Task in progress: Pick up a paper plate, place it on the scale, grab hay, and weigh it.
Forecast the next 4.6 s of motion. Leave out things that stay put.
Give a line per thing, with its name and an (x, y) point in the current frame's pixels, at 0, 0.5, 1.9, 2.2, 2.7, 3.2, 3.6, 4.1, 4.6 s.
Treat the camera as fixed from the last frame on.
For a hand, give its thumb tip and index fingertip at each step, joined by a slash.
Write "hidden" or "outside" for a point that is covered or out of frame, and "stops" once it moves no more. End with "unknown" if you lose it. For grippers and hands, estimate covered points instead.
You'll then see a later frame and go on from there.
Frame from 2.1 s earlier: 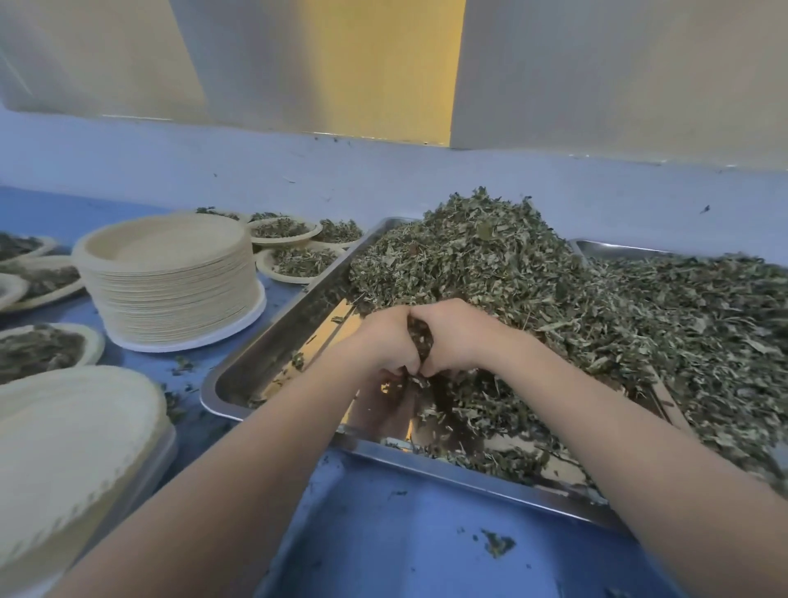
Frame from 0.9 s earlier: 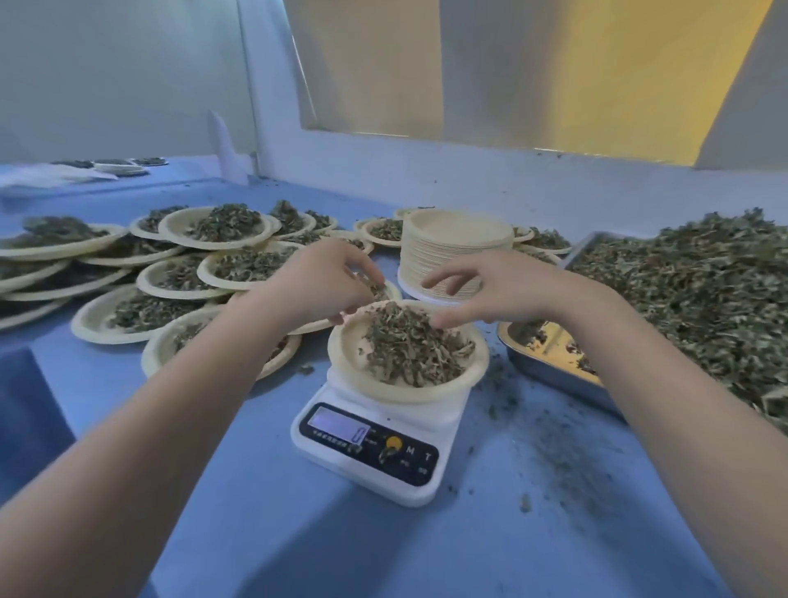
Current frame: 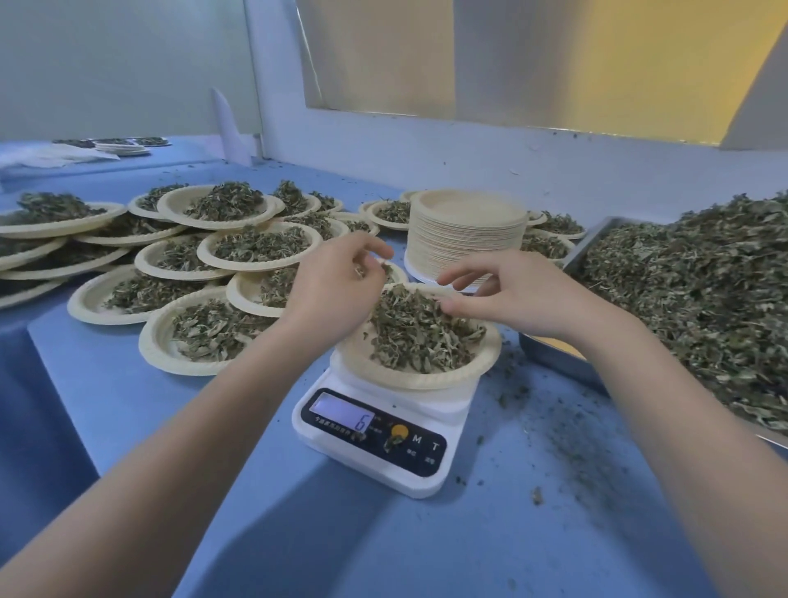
beige paper plate: (419, 338) (419, 338) (419, 338) (419, 338) (417, 336) (375, 252) (236, 166) (95, 120) (99, 177)
handful of dried green hay: (422, 332) (422, 332) (422, 332) (422, 332) (418, 333) (376, 246) (227, 154) (87, 114) (96, 173)
small clump of dried green hay: hidden (660, 321) (428, 243) (423, 306) (423, 305) (381, 216) (235, 127) (78, 103) (94, 168)
left hand: (373, 254)/(393, 249) (633, 333)/(632, 320) (423, 260)/(442, 235) (381, 272)/(391, 257) (342, 305)/(343, 292) (291, 227)/(291, 213) (162, 149)/(153, 146) (42, 128)/(24, 118) (64, 188)/(53, 191)
right hand: (436, 303)/(430, 281) (664, 349)/(660, 310) (436, 264)/(424, 242) (426, 261)/(424, 255) (444, 360)/(438, 269) (426, 312)/(415, 209) (288, 207)/(284, 172) (157, 155)/(158, 139) (156, 171)/(154, 177)

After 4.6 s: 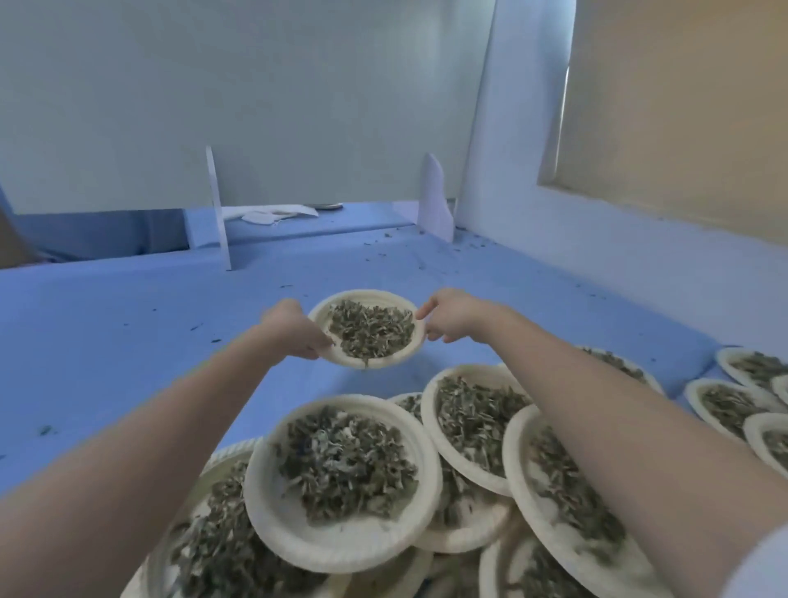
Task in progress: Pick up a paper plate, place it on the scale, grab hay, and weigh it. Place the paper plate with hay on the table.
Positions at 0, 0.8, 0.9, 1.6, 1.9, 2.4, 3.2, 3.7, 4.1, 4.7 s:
beige paper plate: (367, 328) (365, 386) (365, 386) hidden hidden hidden hidden hidden hidden hidden
handful of dried green hay: (369, 329) (368, 385) (368, 385) hidden hidden hidden hidden hidden hidden hidden
small clump of dried green hay: (366, 319) (363, 376) (363, 376) hidden hidden hidden hidden hidden hidden hidden
left hand: (329, 346)/(312, 341) (337, 321)/(360, 317) (386, 332)/(412, 327) unknown
right hand: (436, 327)/(424, 327) (437, 323)/(432, 329) (474, 330)/(463, 328) unknown

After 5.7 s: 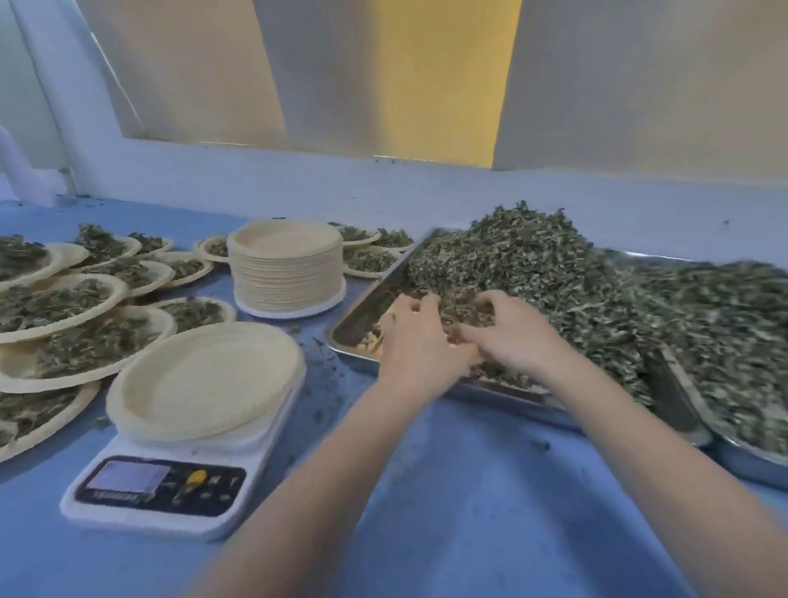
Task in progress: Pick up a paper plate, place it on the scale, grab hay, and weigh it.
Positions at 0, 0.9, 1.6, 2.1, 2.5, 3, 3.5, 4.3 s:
beige paper plate: (206, 379) (206, 379) (206, 379) (206, 379) (206, 379) (206, 379) (224, 377) outside
handful of dried green hay: (453, 321) (501, 337) (363, 253) (208, 373) (208, 373) (208, 373) (210, 373) outside
left hand: (468, 341)/(436, 299) (493, 363)/(498, 327) (344, 292)/(373, 277) (155, 344)/(187, 296) (133, 326)/(147, 308) (107, 356)/(114, 339) (130, 363)/(135, 344) outside
right hand: (451, 328)/(474, 294) (498, 369)/(485, 331) (352, 287)/(344, 248) (175, 322)/(181, 293) (199, 309)/(196, 307) (194, 330)/(193, 327) (257, 425)/(249, 307) outside

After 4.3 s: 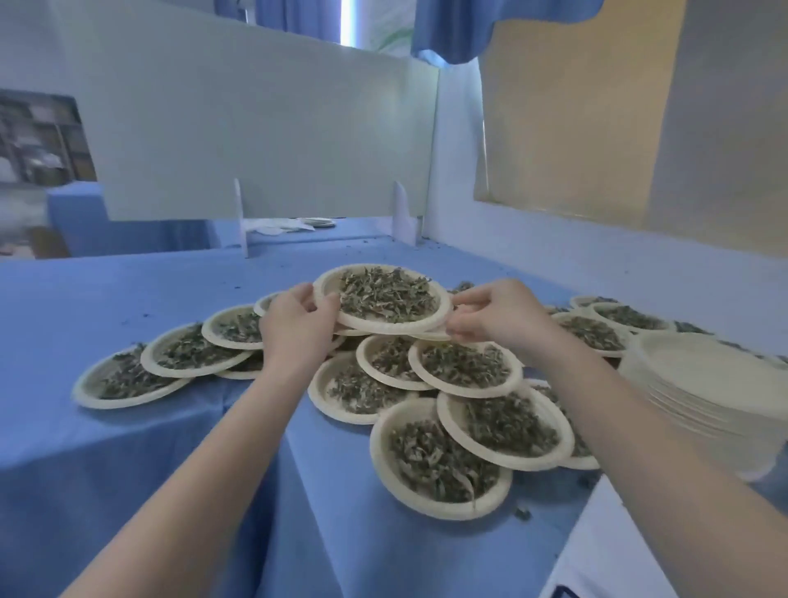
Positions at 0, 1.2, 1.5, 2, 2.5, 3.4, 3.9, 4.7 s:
beige paper plate: (383, 298) (240, 302) (241, 303) (241, 303) hidden hidden hidden hidden
beige paper plate: (714, 370) (714, 370) (714, 370) (714, 370) (714, 370) (740, 340) (703, 463) (661, 540)
handful of dried green hay: (385, 295) (242, 300) (241, 301) (241, 301) hidden hidden hidden hidden
left hand: (335, 290)/(338, 293) (221, 313)/(217, 304) (230, 265)/(225, 264) (370, 251)/(373, 251) (649, 332)/(648, 341) (651, 324)/(674, 323) (597, 425)/(600, 434) (550, 474)/(554, 497)
right hand: (450, 331)/(448, 310) (253, 270)/(281, 283) (257, 232)/(274, 246) (358, 219)/(360, 247) (661, 312)/(655, 333) outside outside (761, 513)/(758, 541)

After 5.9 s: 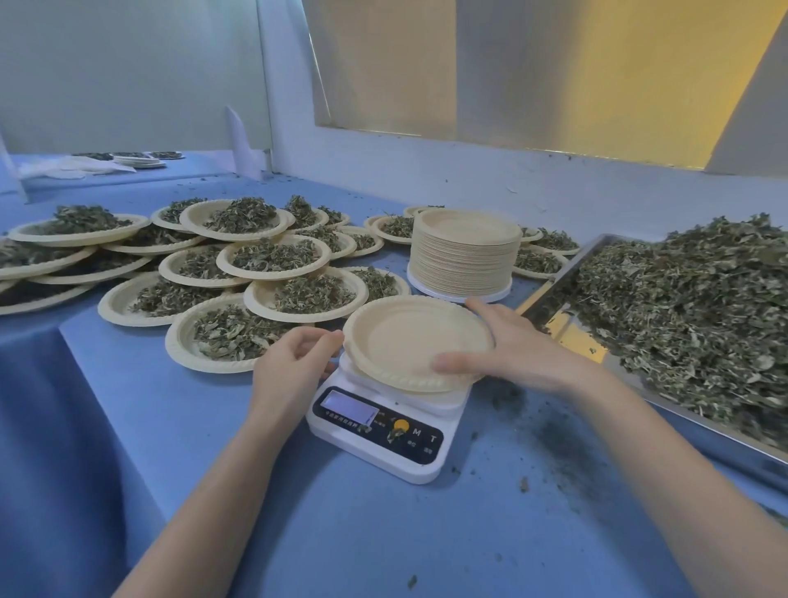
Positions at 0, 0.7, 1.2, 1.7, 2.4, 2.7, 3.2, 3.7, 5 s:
handful of dried green hay: hidden hidden hidden (715, 342) (694, 375) (700, 400) (709, 328) (508, 237) (422, 340)
left hand: (341, 333)/(341, 341) (337, 333)/(336, 336) (416, 296)/(415, 284) (684, 354)/(705, 319) (633, 346)/(689, 334) (677, 434)/(678, 352) (686, 356)/(690, 333) (490, 274)/(487, 265) (366, 297)/(378, 282)
right hand: (425, 361)/(459, 293) (420, 439)/(442, 289) (436, 386)/(481, 271) (685, 373)/(697, 311) (756, 386)/(695, 345) (724, 448)/(681, 349) (701, 367)/(685, 325) (491, 278)/(490, 248) (406, 304)/(398, 290)

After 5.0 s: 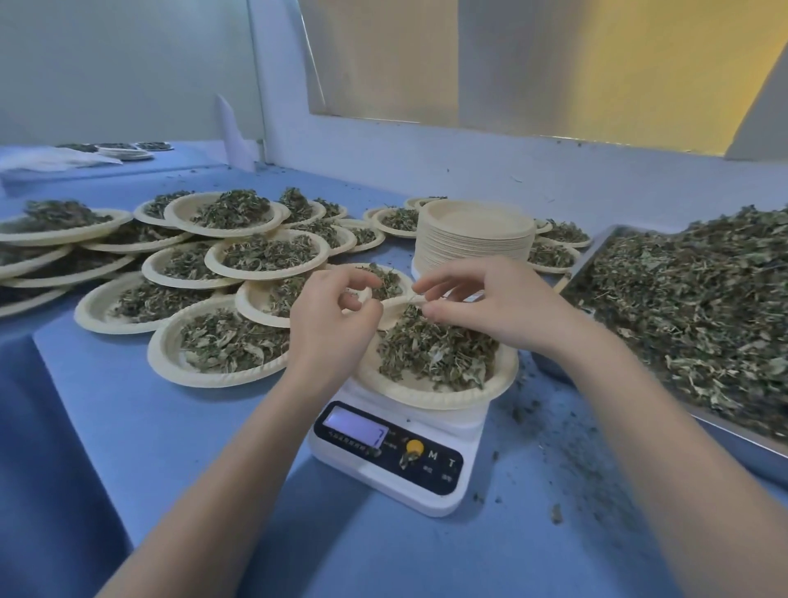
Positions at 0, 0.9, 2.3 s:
beige paper plate: (433, 353) (429, 344) outside
handful of dried green hay: (436, 349) (435, 339) outside
left hand: (371, 300)/(385, 283) (355, 320)/(359, 305) outside
right hand: (418, 308)/(408, 292) (488, 410)/(452, 298) outside

